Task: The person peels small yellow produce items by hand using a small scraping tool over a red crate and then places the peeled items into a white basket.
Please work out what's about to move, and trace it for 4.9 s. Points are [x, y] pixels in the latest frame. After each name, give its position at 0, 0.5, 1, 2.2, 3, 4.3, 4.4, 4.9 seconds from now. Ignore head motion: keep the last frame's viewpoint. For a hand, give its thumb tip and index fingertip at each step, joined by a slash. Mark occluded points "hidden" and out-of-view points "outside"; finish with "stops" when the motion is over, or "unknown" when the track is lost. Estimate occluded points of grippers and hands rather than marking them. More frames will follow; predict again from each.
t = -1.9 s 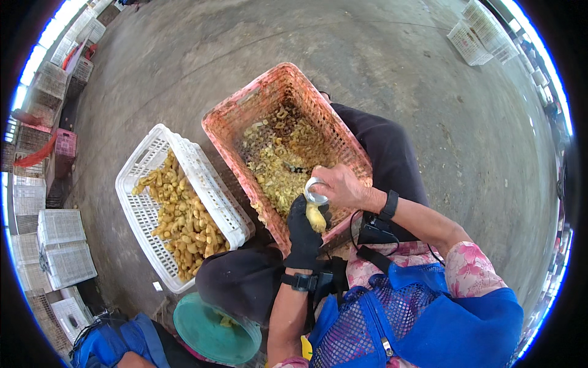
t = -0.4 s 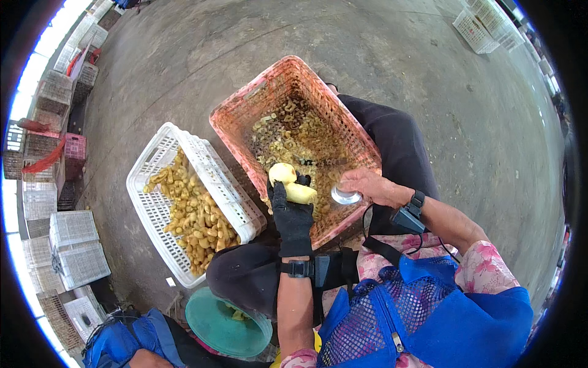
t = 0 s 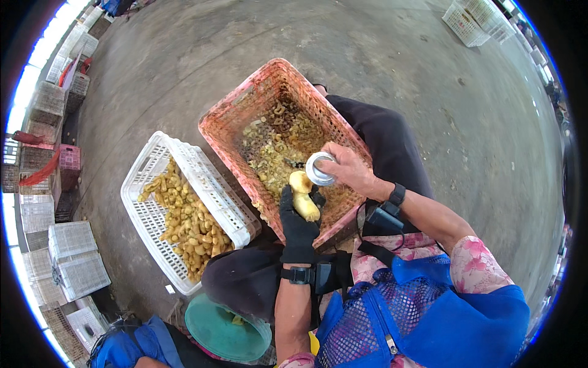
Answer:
peeled yellow ginger piece: [303, 197] [308, 205] [304, 192] [308, 187] [289, 189] [282, 195] [286, 191] [286, 188]
round metal scraper: [321, 168] [301, 181] [315, 158] [327, 143] [293, 170] [303, 145] [299, 156] [301, 153]
left hand: [286, 184]/[303, 177] [287, 189]/[295, 182] [295, 182]/[306, 176] [303, 180]/[322, 177] [279, 182]/[298, 180] [272, 190]/[286, 185] [274, 189]/[284, 184] [301, 194]/[289, 183]
right hand: [320, 164]/[324, 163] [304, 177]/[304, 169] [316, 154]/[318, 147] [324, 143]/[328, 136] [301, 161]/[301, 152] [301, 145]/[303, 139] stops

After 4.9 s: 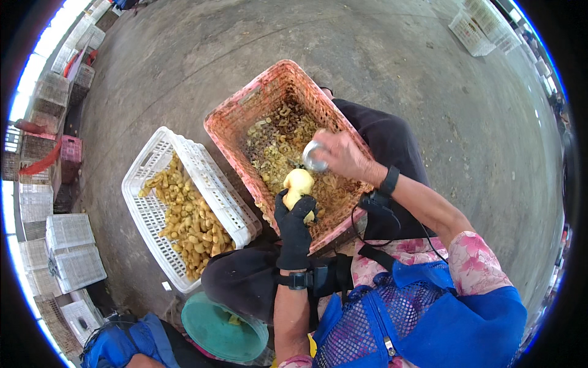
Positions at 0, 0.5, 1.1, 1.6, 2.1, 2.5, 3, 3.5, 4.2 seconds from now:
peeled yellow ginger piece: [298, 190] [303, 194] [319, 189] [342, 183] [324, 193] [318, 193] [331, 187] [323, 192] [316, 190]
round metal scraper: [314, 156] [326, 155] [336, 155] [334, 141] [320, 152] [342, 155] [343, 159] [325, 163] [337, 166]
left hand: [313, 197]/[300, 186] [306, 199]/[310, 197] [319, 200]/[330, 192] [343, 188]/[343, 177] [342, 191]/[329, 181] [342, 192]/[336, 182] [351, 197]/[350, 181] [338, 201]/[344, 193] [301, 181]/[325, 175]
right hand: [317, 153]/[319, 147] [327, 148]/[331, 144] [334, 154]/[337, 147] [338, 130]/[336, 138] [326, 144]/[327, 150] [344, 148]/[345, 149] [346, 153]/[345, 150] [327, 163]/[331, 154] [339, 155]/[342, 158]

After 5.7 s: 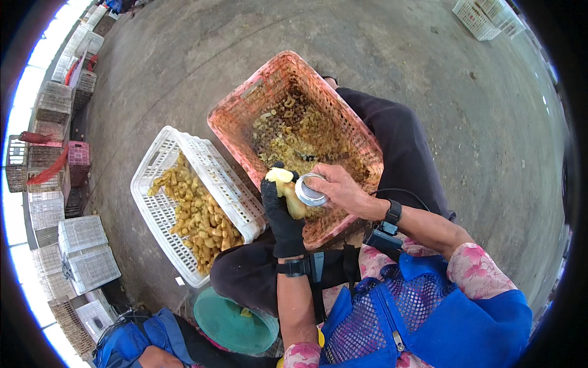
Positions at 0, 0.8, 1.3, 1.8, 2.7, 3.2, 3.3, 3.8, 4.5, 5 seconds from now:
peeled yellow ginger piece: [288, 191] [302, 193] [304, 186] [288, 189] [305, 191] [311, 183] [308, 183] [296, 187] [295, 188] [301, 189]
round metal scraper: [311, 190] [321, 191] [333, 186] [339, 205] [321, 189] [342, 186] [333, 184] [341, 195] [328, 188] [315, 177]
left hand: [270, 183]/[280, 167] [300, 180]/[295, 168] [291, 177]/[294, 166] [278, 178]/[283, 166] [299, 176]/[300, 165] [298, 169]/[309, 158] [296, 168]/[305, 157] [289, 173]/[294, 162] [279, 171]/[294, 159] [284, 170]/[301, 158]
right hand: [310, 178]/[314, 187] [319, 183]/[327, 190] [329, 174]/[335, 185] [334, 200]/[339, 200] [317, 176]/[326, 184] [337, 177]/[345, 183] [328, 175]/[335, 182] [335, 192]/[344, 191] [323, 177]/[331, 187] [313, 163]/[318, 175]

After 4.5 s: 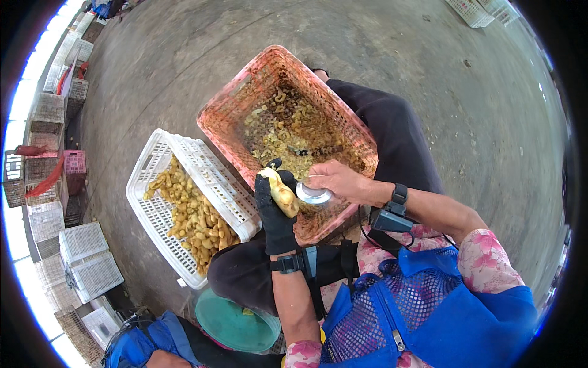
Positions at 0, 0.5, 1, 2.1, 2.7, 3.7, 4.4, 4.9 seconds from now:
peeled yellow ginger piece: [280, 192] [286, 193] [299, 190] [296, 185] [291, 180] [269, 189] [278, 185] [283, 185]
round metal scraper: [314, 191] [299, 181] [317, 174] [314, 178] [308, 185] [327, 216] [314, 194] [327, 189]
left hand: [262, 176]/[278, 162] [267, 175]/[285, 161] [284, 168]/[298, 159] [280, 165]/[289, 154] [286, 167]/[282, 155] [251, 174]/[260, 157] [263, 173]/[268, 156] [264, 170]/[270, 153]
right hand: [308, 180]/[317, 190] [296, 166]/[303, 179] [307, 167]/[317, 172] [309, 168]/[318, 178] [305, 172]/[309, 181] [317, 204]/[321, 208] [308, 185]/[314, 195] [320, 179]/[323, 186]

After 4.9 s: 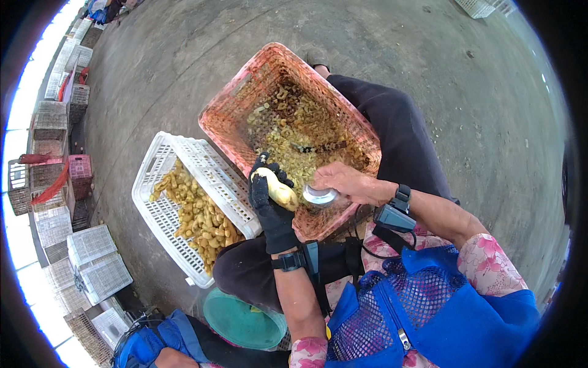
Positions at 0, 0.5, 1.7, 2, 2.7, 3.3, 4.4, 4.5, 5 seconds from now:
peeled yellow ginger piece: [277, 190] [263, 198] [279, 202] [285, 181] [227, 169] [232, 169] [279, 186] [280, 184] [276, 180]
round metal scraper: [321, 194] [326, 203] [291, 171] [289, 157] [284, 142] stops
black-handled knife: [319, 147] [319, 147] [319, 147] [319, 147] [319, 147] [299, 138] [321, 185] [321, 185] [322, 152]
left hand: [258, 176]/[264, 157] [237, 188]/[254, 162] [250, 195]/[266, 164] [311, 179]/[282, 155] [211, 164]/[227, 152] [233, 164]/[237, 155] [299, 188]/[289, 176] [300, 187]/[289, 175] [295, 180]/[281, 163]
right hand: [315, 182]/[319, 189] [313, 195]/[319, 201] [291, 170]/[280, 171] [292, 156]/[282, 162] [284, 121]/[290, 118] [286, 134]/[290, 132] [330, 187]/[332, 170] [330, 185]/[333, 170] [324, 156]/[332, 146]

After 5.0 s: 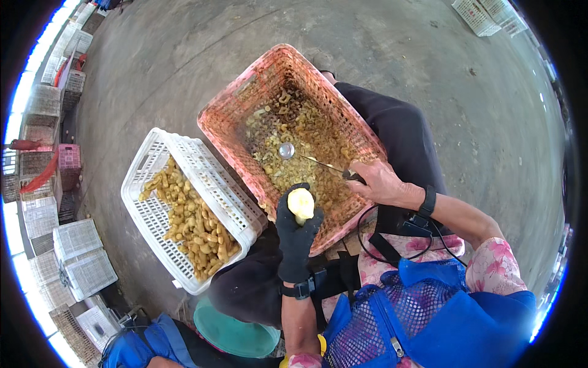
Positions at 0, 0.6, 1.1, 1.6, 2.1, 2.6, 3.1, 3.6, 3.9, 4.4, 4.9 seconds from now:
peeled yellow ginger piece: [300, 204] [298, 202] [311, 197] [342, 205] [343, 205] [346, 201] [336, 198] [320, 188] [327, 184] [337, 187] [315, 201]
black-handled knife: [333, 167] [328, 208] [328, 173] [312, 169] [320, 164] [329, 166] [320, 156] [335, 195] [336, 196] [329, 175] [326, 204]
left hand: [321, 205]/[306, 186] [317, 207]/[303, 189] [332, 201]/[319, 181] [357, 207]/[347, 184] [352, 201]/[339, 180] [350, 199]/[337, 188] [340, 201]/[322, 180] [330, 190]/[309, 178] [338, 189]/[318, 176] [345, 190]/[321, 171] [310, 197]/[305, 182]
right hand: [352, 180]/[360, 170] [352, 219]/[361, 202] [359, 180]/[371, 171] [356, 196]/[363, 177] [363, 188]/[366, 193] [370, 205]/[373, 180] [357, 198]/[360, 175] [383, 205]/[389, 187] [385, 199]/[395, 186] [381, 187]/[388, 176] [389, 224]/[400, 207]

